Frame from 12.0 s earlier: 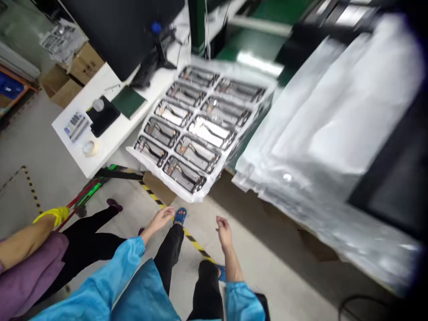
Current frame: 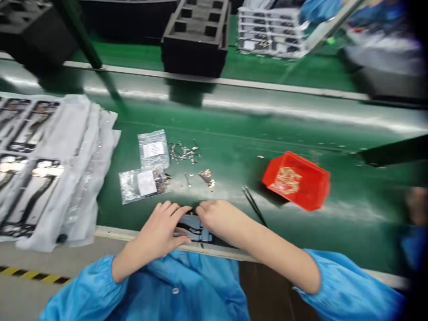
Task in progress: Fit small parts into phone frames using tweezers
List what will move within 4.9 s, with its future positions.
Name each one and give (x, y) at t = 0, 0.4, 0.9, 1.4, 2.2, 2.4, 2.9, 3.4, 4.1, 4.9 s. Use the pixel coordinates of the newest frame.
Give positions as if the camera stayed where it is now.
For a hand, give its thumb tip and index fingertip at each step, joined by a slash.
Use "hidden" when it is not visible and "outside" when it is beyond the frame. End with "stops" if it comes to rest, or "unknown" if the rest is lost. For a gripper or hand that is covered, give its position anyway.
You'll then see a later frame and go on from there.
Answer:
left hand: (188, 240)/(190, 209) (175, 203)/(184, 204) (184, 220)/(187, 211) (182, 218)/(187, 213) (182, 217)/(187, 208) (202, 237)/(195, 206) (203, 243)/(195, 203) (202, 241)/(196, 201) (203, 241)/(194, 203) (202, 238)/(193, 203)
right hand: (203, 216)/(201, 220) (204, 209)/(202, 215) (200, 218)/(200, 219) (210, 221)/(197, 223) (235, 206)/(238, 196) (224, 214)/(223, 203) (208, 216)/(204, 214) (207, 211)/(207, 216) (207, 213)/(209, 211) (206, 214)/(206, 219)

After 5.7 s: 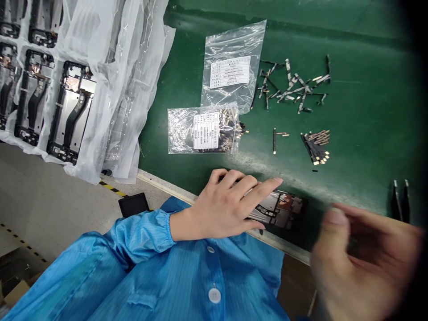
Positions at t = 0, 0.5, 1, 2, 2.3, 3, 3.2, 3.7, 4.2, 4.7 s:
black phone frame: (273, 207) (270, 207) (268, 197) (272, 201) (273, 202) (272, 203) (275, 203) (271, 203) stops
black tweezers: (401, 205) (367, 219) (333, 233) (324, 236) (321, 236) (314, 239) (314, 237) (306, 233) (302, 232) (303, 234)
left hand: (267, 224)/(276, 179) (262, 227)/(279, 183) (254, 214)/(289, 175) (262, 221)/(284, 176) (263, 222)/(286, 175) (264, 225)/(282, 170) (269, 227)/(283, 172) (264, 222)/(281, 176) (266, 219)/(282, 174) (269, 219)/(280, 174)

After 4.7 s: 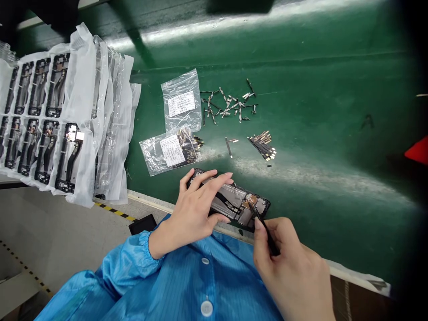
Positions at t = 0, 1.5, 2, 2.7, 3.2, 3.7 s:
black tweezers: (263, 226) (277, 223) (271, 210) (273, 214) (271, 211) (275, 211)
left hand: (237, 218)/(232, 176) (232, 220)/(233, 180) stops
right hand: (260, 226)/(264, 237) (270, 220)/(275, 228) (282, 212)/(283, 220) (268, 218)/(276, 221) (268, 215)/(278, 221) (272, 214)/(278, 216)

